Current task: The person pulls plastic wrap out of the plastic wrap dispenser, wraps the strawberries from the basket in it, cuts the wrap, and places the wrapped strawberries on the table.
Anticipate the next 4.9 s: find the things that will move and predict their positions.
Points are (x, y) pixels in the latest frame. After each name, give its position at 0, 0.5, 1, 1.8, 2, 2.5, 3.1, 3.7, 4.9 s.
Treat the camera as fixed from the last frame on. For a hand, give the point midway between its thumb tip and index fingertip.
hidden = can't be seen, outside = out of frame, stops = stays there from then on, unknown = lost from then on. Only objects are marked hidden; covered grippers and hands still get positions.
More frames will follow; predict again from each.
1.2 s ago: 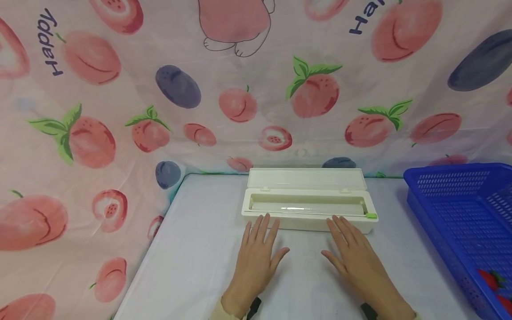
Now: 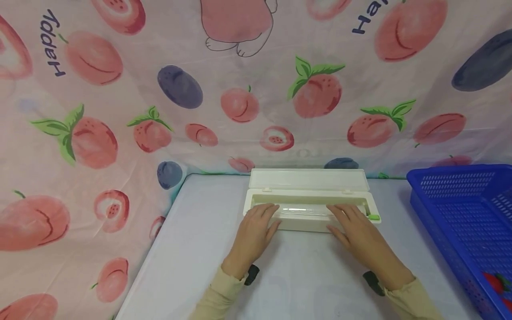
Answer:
right hand: (329, 216) (328, 209) (328, 209) (331, 217) (331, 217) (332, 215) (330, 214) (318, 213) (339, 205)

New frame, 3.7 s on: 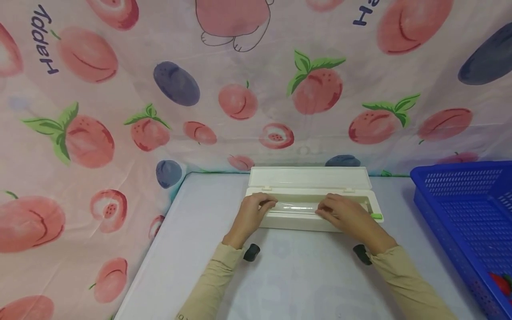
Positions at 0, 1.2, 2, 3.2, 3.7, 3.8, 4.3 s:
clear plastic wrap: (304, 207) (308, 207) (307, 205) (307, 205) (308, 200) stops
left hand: (277, 203) (279, 209) (274, 203) (266, 203) (264, 195) (263, 194) (261, 190)
right hand: (319, 212) (340, 204) (342, 203) (351, 205) (354, 200) (355, 198) (356, 194)

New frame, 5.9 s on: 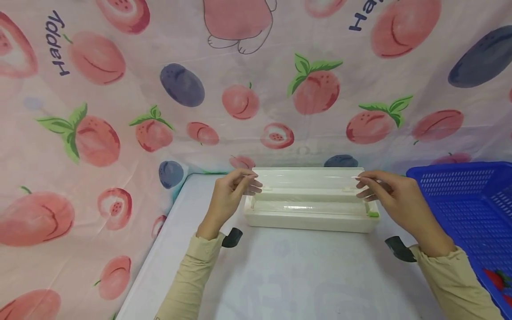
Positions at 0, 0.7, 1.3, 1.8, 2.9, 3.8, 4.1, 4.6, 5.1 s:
clear plastic wrap: (309, 188) (307, 179) (307, 174) (307, 178) (309, 215) (308, 238) (306, 245) (308, 247) (309, 251)
left hand: (258, 179) (254, 170) (252, 163) (249, 165) (251, 203) (255, 238) (257, 248) (260, 262) (262, 270)
right hand: (361, 181) (363, 172) (366, 163) (366, 168) (369, 207) (359, 243) (356, 253) (355, 266) (355, 280)

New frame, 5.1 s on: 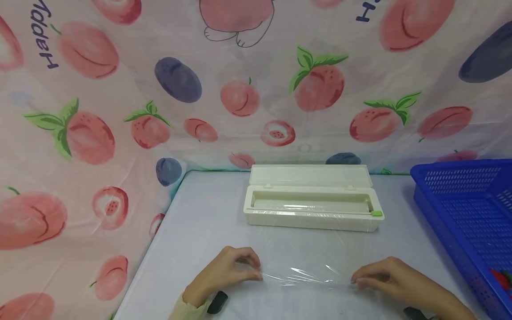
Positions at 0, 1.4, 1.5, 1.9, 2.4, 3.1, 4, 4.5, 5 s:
clear plastic wrap: (310, 253) (310, 259) (310, 260) (309, 261) (310, 264) stops
right hand: (358, 283) (352, 292) (352, 293) (351, 295) (352, 293) (352, 296) (363, 276) (385, 257) (410, 243)

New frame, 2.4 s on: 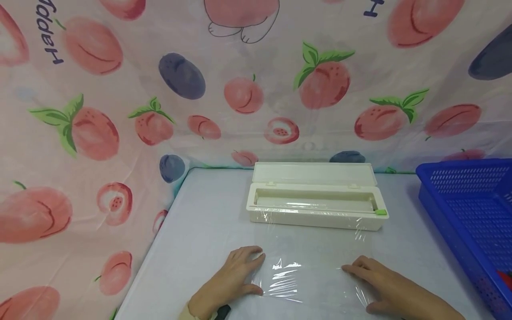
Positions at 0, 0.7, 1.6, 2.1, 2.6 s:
right hand: (355, 291) (355, 295) (366, 275) (389, 256) (415, 242)

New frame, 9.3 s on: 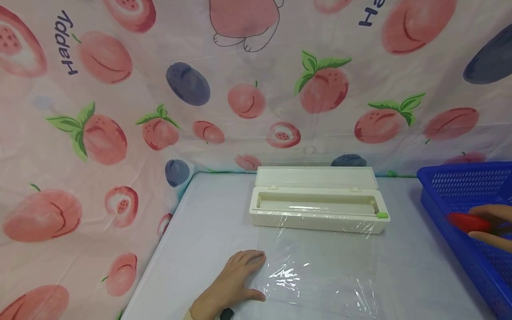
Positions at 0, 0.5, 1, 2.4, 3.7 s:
red strawberry: hidden (438, 224) (410, 225) (337, 247) (314, 274)

